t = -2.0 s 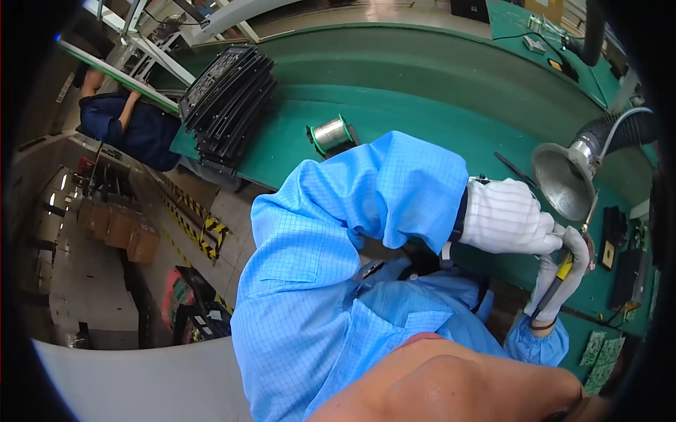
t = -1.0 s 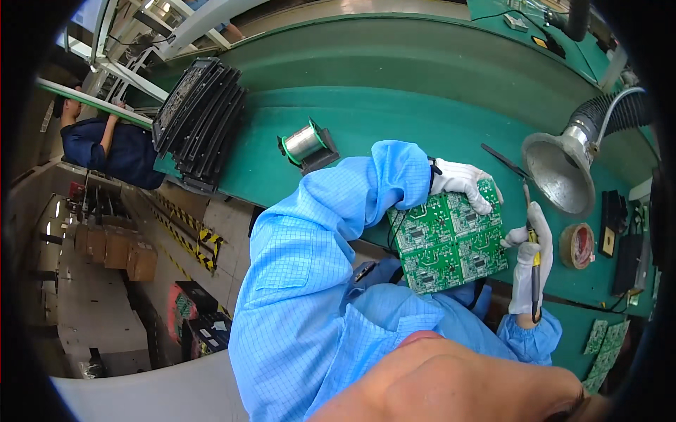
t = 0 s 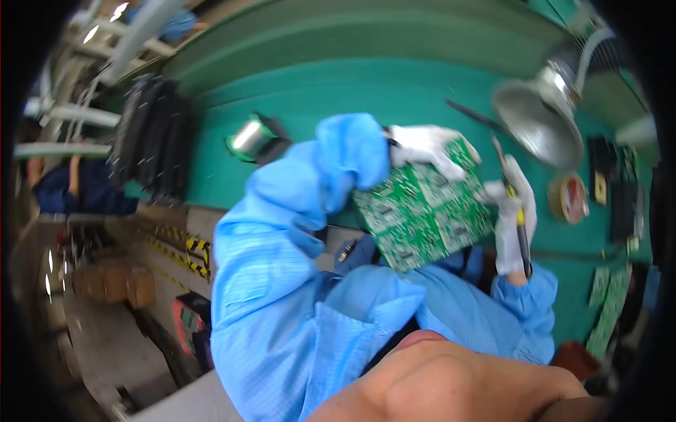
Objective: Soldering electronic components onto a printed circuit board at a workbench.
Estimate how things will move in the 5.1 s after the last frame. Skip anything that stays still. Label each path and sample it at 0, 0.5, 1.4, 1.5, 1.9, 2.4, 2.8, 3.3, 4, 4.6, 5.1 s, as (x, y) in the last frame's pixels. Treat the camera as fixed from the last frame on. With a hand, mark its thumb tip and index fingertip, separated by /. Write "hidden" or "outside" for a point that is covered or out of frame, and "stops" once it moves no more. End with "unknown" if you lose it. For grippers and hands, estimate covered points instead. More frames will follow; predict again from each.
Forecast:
yellow and black soldering iron: (517, 206) (514, 221) (507, 223) (508, 222) (515, 218) (517, 217) (517, 217) (530, 218) (514, 228) (516, 237) (532, 222)
left hand: (462, 180)/(473, 161) (463, 173)/(472, 161) (459, 179)/(471, 163) (460, 179)/(470, 164) (456, 176)/(471, 163) (459, 177)/(468, 166) (459, 178)/(466, 167) (453, 173)/(465, 166) (477, 182)/(482, 173) (475, 183)/(481, 170) (457, 173)/(461, 168)
right hand: (508, 194)/(506, 163) (493, 197)/(495, 177) (482, 203)/(483, 187) (481, 203)/(482, 187) (491, 197)/(486, 182) (494, 194)/(487, 179) (495, 193)/(487, 179) (508, 195)/(506, 173) (489, 214)/(501, 188) (494, 214)/(492, 199) (511, 202)/(506, 189)

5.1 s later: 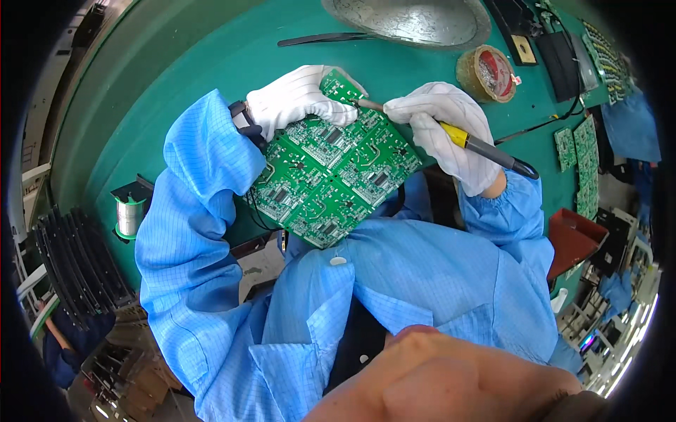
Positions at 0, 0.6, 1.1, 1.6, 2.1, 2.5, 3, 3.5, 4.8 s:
green circuit board panel: (330, 169) (328, 170) (330, 169) (334, 166) (333, 170) (333, 170) (333, 170) (333, 170) (320, 101)
yellow and black soldering iron: (453, 134) (452, 138) (453, 144) (440, 143) (450, 130) (447, 114) (458, 113) (453, 113) (437, 136)
thin solder wire: hidden hidden hidden (322, 48) (347, 102) (351, 99) (356, 93) (356, 94) (261, 134)
left hand: (339, 111)/(344, 101) (354, 116)/(361, 97) (362, 120)/(366, 98) (314, 64)/(326, 42) (330, 102)/(331, 97) (334, 100)/(331, 96) (337, 95)/(333, 91) (342, 95)/(335, 91) (254, 130)/(249, 126)
right hand: (413, 122)/(397, 110) (414, 125)/(397, 112) (412, 133)/(409, 108) (405, 135)/(404, 100) (402, 111)/(399, 101) (401, 107)/(391, 96) (416, 107)/(401, 94) (410, 105)/(396, 95) (409, 134)/(396, 91)

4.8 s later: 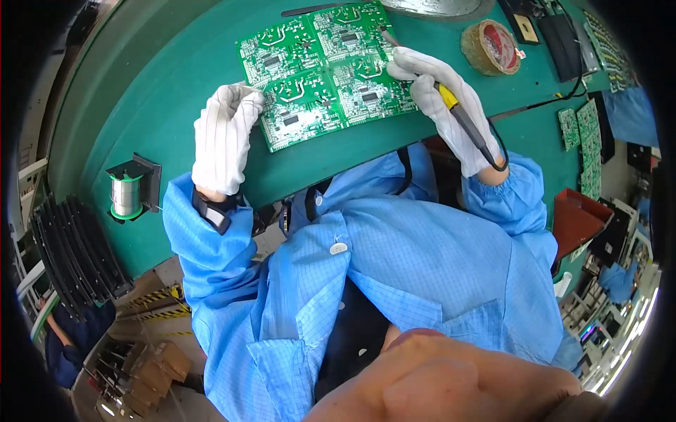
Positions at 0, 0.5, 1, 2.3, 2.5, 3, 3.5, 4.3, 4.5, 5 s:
yellow and black soldering iron: (447, 97) (431, 89) (507, 121) (501, 119) (507, 117) (555, 124) (537, 126) (508, 116) (485, 105) (468, 89)
thin solder wire: (264, 101) (177, 189) (179, 188) (205, 166) (206, 164) (208, 161) (207, 166) (183, 207) (180, 214) (181, 216)
left hand: (257, 96)/(252, 95) (319, 97)/(310, 97) (315, 117)/(307, 120) (369, 105)/(363, 100) (370, 104)/(366, 98) (369, 102)/(366, 94) (368, 105)/(361, 101) (257, 136)/(257, 137) (260, 135)/(258, 137) (261, 131)/(260, 132)
right hand: (419, 95)/(404, 54) (390, 73)/(365, 58) (481, 100)/(453, 78) (457, 98)/(442, 77) (468, 92)/(452, 88) (540, 87)/(524, 67) (521, 96)/(507, 69) (488, 83)/(465, 62) (458, 79)/(435, 57) (422, 80)/(402, 67)

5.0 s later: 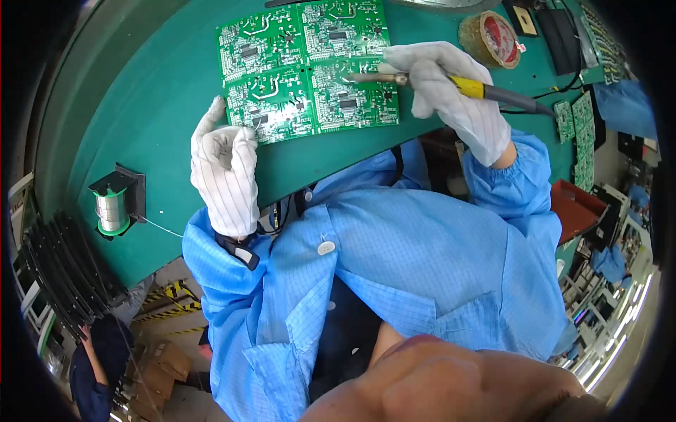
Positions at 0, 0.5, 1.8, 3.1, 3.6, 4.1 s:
yellow and black soldering iron: (468, 88) (452, 61) (444, 45) (551, 121) (462, 86) (455, 79)
left hand: (246, 135)/(245, 135) (255, 143)/(255, 141) stops
right hand: (419, 78)/(396, 62) (399, 69)/(385, 64) (400, 59)/(383, 54) (530, 78)/(525, 58) (407, 94)/(391, 75) (403, 85)/(386, 77)

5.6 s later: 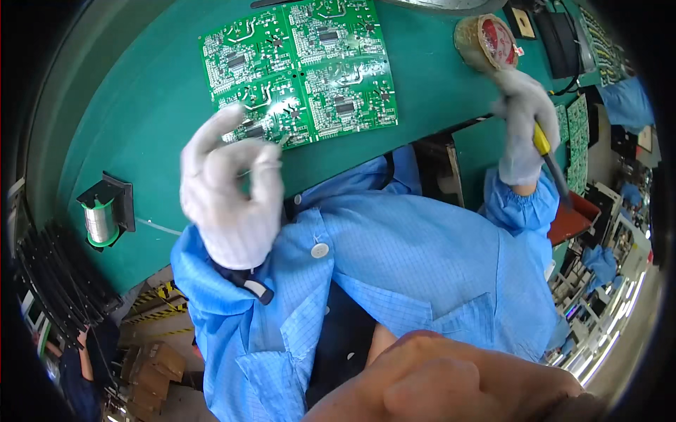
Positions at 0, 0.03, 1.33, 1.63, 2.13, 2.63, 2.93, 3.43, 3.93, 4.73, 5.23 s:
yellow and black soldering iron: (539, 138) (532, 133) (534, 137) (536, 140) (452, 111) (448, 109) (511, 120) (521, 132) (444, 108) (487, 120) (526, 148)
thin solder wire: (162, 228) (163, 223) (158, 209) (159, 204) (159, 201) (158, 200) (162, 194) (161, 206) stops
left hand: (263, 152)/(256, 153) (278, 145)/(270, 145) (313, 115)/(303, 115) (316, 105)/(307, 108) (319, 98)/(310, 102) (320, 98)/(310, 102) (314, 106)/(309, 98) (320, 112)/(308, 114) (325, 109)/(315, 109) (322, 111)/(313, 113) (316, 102)/(306, 106)
right hand: (517, 94)/(501, 70) (496, 97)/(480, 77) (491, 93)/(482, 70) (504, 97)/(499, 73) (400, 95)/(382, 92) (393, 94)/(379, 88) (465, 93)/(456, 75) (473, 100)/(461, 79) (383, 106)/(378, 92) (424, 95)/(418, 81) (487, 106)/(484, 82)

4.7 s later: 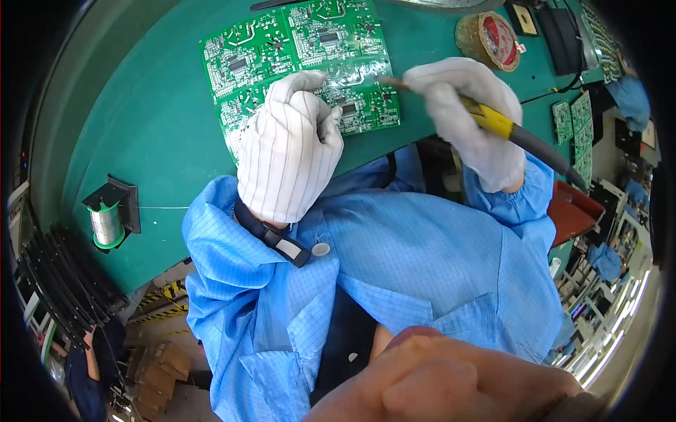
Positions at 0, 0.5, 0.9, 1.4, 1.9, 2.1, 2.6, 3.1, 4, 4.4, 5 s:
yellow and black soldering iron: (492, 120) (531, 147) (453, 119) (468, 123) (536, 132) (496, 126) (446, 117) (447, 120) (536, 134) (455, 127) (441, 123)
left hand: (327, 112)/(317, 114) (320, 103)/(311, 107) (327, 106)/(313, 108) (320, 103)/(309, 107) (325, 102)/(311, 106) (325, 101)/(311, 102) (324, 102)/(314, 101) (326, 99)/(314, 100) (308, 112)/(306, 99) (311, 114)/(314, 102) (315, 112)/(316, 101)
right hand: (429, 95)/(423, 81) (492, 106)/(489, 81) (390, 114)/(388, 97) (409, 113)/(405, 97) (507, 92)/(511, 71) (443, 103)/(434, 86) (392, 107)/(385, 94) (388, 110)/(391, 99) (513, 97)/(511, 76) (394, 114)/(391, 101) (381, 115)/(382, 104)

